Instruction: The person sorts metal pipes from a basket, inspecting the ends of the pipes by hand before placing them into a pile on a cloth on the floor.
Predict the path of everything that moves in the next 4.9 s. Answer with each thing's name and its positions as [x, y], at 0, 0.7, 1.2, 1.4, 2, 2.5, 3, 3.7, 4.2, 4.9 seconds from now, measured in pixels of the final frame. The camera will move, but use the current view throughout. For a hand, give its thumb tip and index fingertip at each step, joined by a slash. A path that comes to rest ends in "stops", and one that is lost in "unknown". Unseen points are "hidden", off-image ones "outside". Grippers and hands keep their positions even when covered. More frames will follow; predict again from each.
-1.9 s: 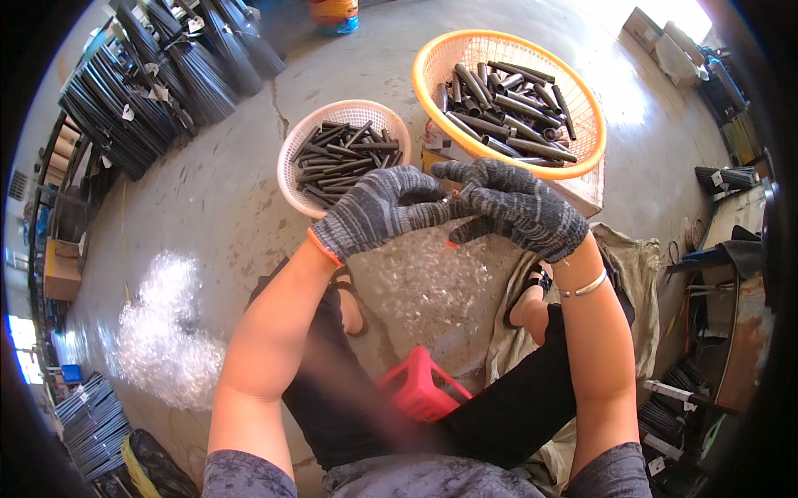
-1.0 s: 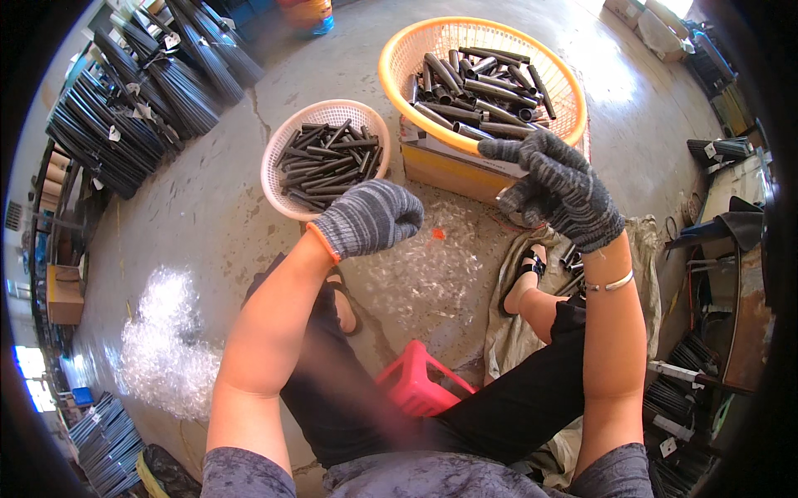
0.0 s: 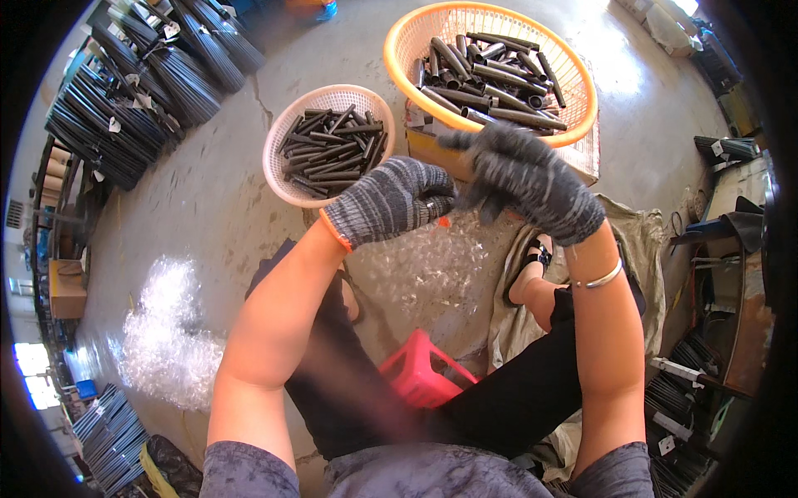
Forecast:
small flat scraper blade: [515, 135] [551, 86] hidden hidden hidden hidden hidden hidden hidden hidden
left hand: [444, 205]/[449, 196] [417, 189]/[440, 165] [389, 215]/[411, 186] [384, 224]/[406, 195] [376, 232]/[390, 204] [378, 235]/[391, 206] [384, 239]/[397, 209] [382, 244]/[398, 216] [395, 244]/[409, 216] [386, 245]/[399, 216]
right hand: [484, 161]/[463, 147] [554, 104]/[548, 92] [653, 187]/[652, 177] [601, 282]/[599, 289] [546, 289]/[549, 289] [565, 302]/[569, 299] [599, 329]/[603, 330] [576, 317]/[577, 318] [565, 328]/[564, 335] [563, 335]/[564, 341]

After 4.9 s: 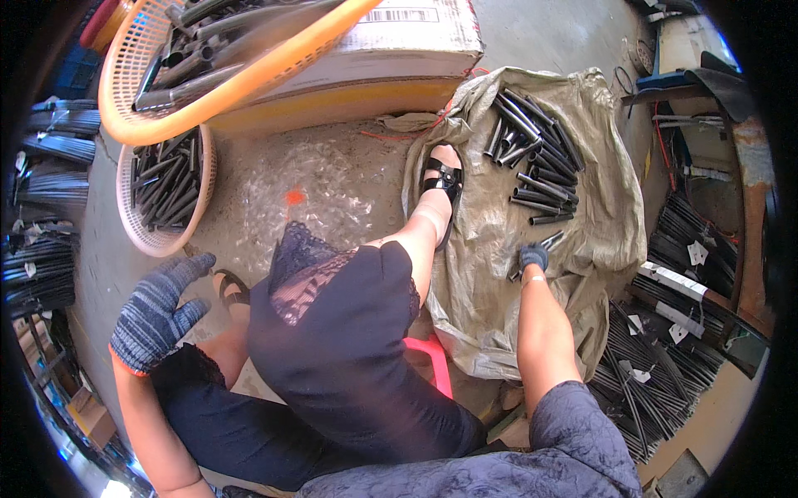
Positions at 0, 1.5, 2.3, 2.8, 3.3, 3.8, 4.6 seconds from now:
small flat scraper blade: hidden hidden hidden hidden [104, 256] [80, 243] hidden
pair of short black pipes: [537, 251] [97, 290] [111, 282] [131, 278] [125, 287] [144, 301] [141, 272]
left hand: [203, 308]/[202, 261] [111, 293]/[111, 261] [139, 297]/[116, 255] [154, 293]/[130, 257] [150, 300]/[133, 264] [167, 319]/[168, 277] [165, 285]/[144, 236]
right hand: [522, 243]/[527, 248] [154, 333]/[147, 325] [111, 276]/[97, 271] [127, 273]/[112, 273] [119, 267]/[111, 266] [94, 257]/[79, 247] [118, 309]/[104, 306]

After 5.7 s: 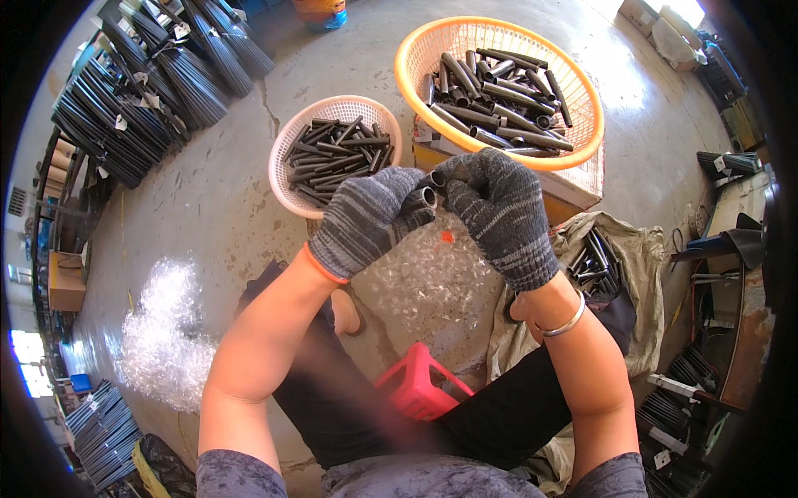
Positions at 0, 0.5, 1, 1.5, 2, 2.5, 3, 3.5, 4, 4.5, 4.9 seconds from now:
small flat scraper blade: hidden [458, 153] [521, 121] [442, 192] [443, 185] [445, 181] [436, 182] [448, 174] [509, 141] [472, 178] [439, 210]
pair of short black pipes: [419, 202] [421, 204] [411, 198] [417, 184] [414, 188] [421, 192] [416, 193] [416, 208] [395, 229] stops
left hand: [432, 214]/[426, 180] [433, 226]/[440, 191] [414, 214]/[429, 182] [410, 191]/[409, 161] [418, 194]/[408, 171] [411, 194]/[411, 175] [416, 210]/[422, 174] [422, 234]/[432, 210] [420, 242]/[431, 223] [418, 244]/[419, 234] [418, 246]/[427, 233]
right hand: [451, 188]/[451, 180] [464, 172]/[465, 164] [515, 133]/[518, 120] [443, 197]/[441, 196] [439, 196]/[452, 203] [435, 194]/[443, 201] [454, 187]/[457, 177] [477, 170]/[478, 162] [527, 143]/[528, 141] [430, 240]/[429, 222] [445, 220]/[438, 217]

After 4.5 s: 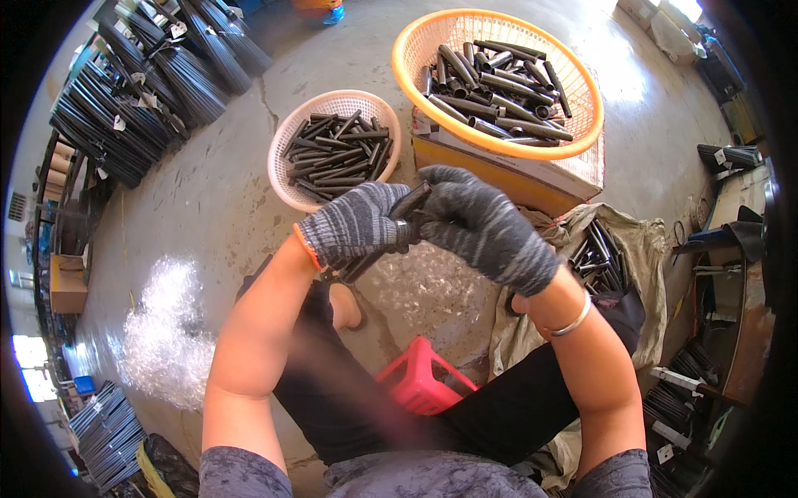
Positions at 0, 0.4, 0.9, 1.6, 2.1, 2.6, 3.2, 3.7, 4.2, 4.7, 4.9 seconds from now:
small flat scraper blade: [471, 167] [439, 200] [452, 191] [468, 181] [465, 169] hidden hidden [578, 101] [554, 79] [593, 90] [626, 113]
pair of short black pipes: [391, 227] [394, 225] [392, 230] [390, 212] [419, 217] [401, 185] [437, 199] [539, 61] [519, 65] [540, 96] [540, 96]
left hand: [417, 235]/[419, 225] [418, 237]/[427, 224] [421, 239]/[426, 224] [419, 232]/[429, 213] [441, 270]/[454, 249] [419, 211]/[430, 176] [433, 225]/[437, 190] [396, 190]/[384, 148] [400, 210]/[395, 171] [402, 219]/[404, 184] [413, 220]/[417, 183]
right hand: [429, 230]/[428, 212] [445, 209]/[438, 207] [470, 185]/[475, 178] [473, 190]/[480, 179] [487, 143]/[493, 138] [476, 193]/[478, 176] [466, 197]/[467, 189] [571, 106]/[574, 107] [551, 81]/[555, 80] [586, 93]/[591, 94] [623, 114]/[629, 114]

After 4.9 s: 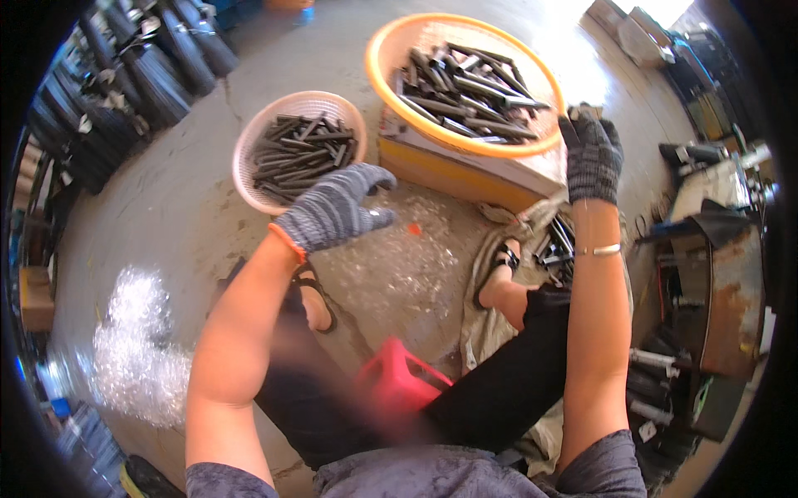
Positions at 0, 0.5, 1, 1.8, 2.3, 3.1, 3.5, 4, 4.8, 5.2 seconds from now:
pair of short black pipes: hidden [555, 312] [555, 312] [530, 328] [530, 324] [519, 326] [515, 327] [520, 343] [515, 353] [590, 269]
left hand: [384, 218]/[386, 183] [369, 229]/[379, 196] [365, 241]/[370, 211] [373, 254]/[373, 224] [366, 253]/[369, 227] [369, 255]/[371, 226] [362, 257]/[370, 226] [369, 256]/[378, 220] [379, 252]/[384, 221] [405, 249]/[409, 215]
right hand: [583, 114]/[590, 114] [583, 290]/[582, 289] [528, 349]/[532, 352] [517, 358]/[518, 354] [533, 311]/[535, 308] [515, 329]/[522, 329] [508, 341]/[510, 333] [513, 354]/[516, 350] [505, 344]/[507, 344] [584, 268]/[585, 265]

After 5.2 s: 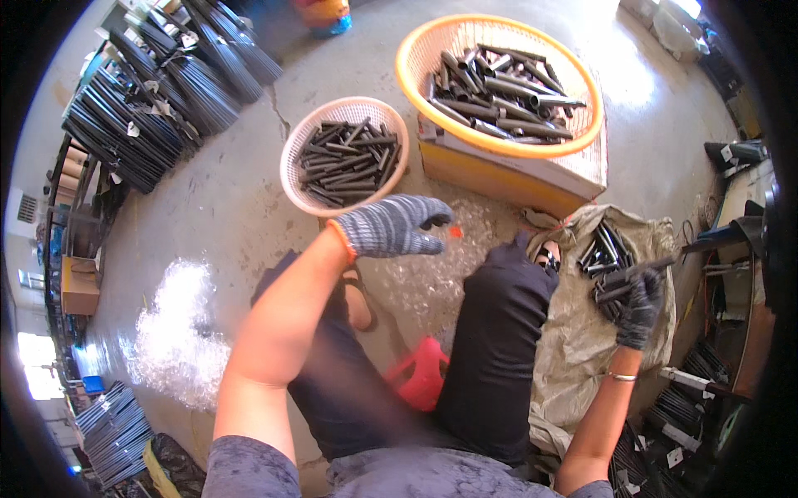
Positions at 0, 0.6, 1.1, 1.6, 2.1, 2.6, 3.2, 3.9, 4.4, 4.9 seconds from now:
small flat scraper blade: hidden hidden [512, 118] [471, 159] [463, 156] [455, 153] [487, 121] [571, 94] [520, 119] [458, 153]
pair of short black pipes: [631, 280] [436, 165] [438, 184] [431, 183] [432, 188] [423, 196] [411, 204] [409, 193] [408, 206] [389, 193]
left hand: [439, 251]/[446, 217] [447, 220]/[457, 204] [464, 200]/[468, 180] [450, 206]/[454, 179] [446, 208]/[436, 194] [438, 216]/[449, 198] [429, 226]/[450, 207] [422, 224]/[432, 199] [442, 222]/[439, 186] [422, 202]/[425, 171]
right hand: [627, 278]/[628, 276] [443, 178]/[452, 163] [506, 132]/[502, 113] [478, 178]/[470, 157] [469, 177]/[457, 164] [460, 167]/[461, 161] [477, 143]/[481, 134] [569, 99]/[571, 93] [444, 180]/[445, 167] [460, 169]/[456, 156]

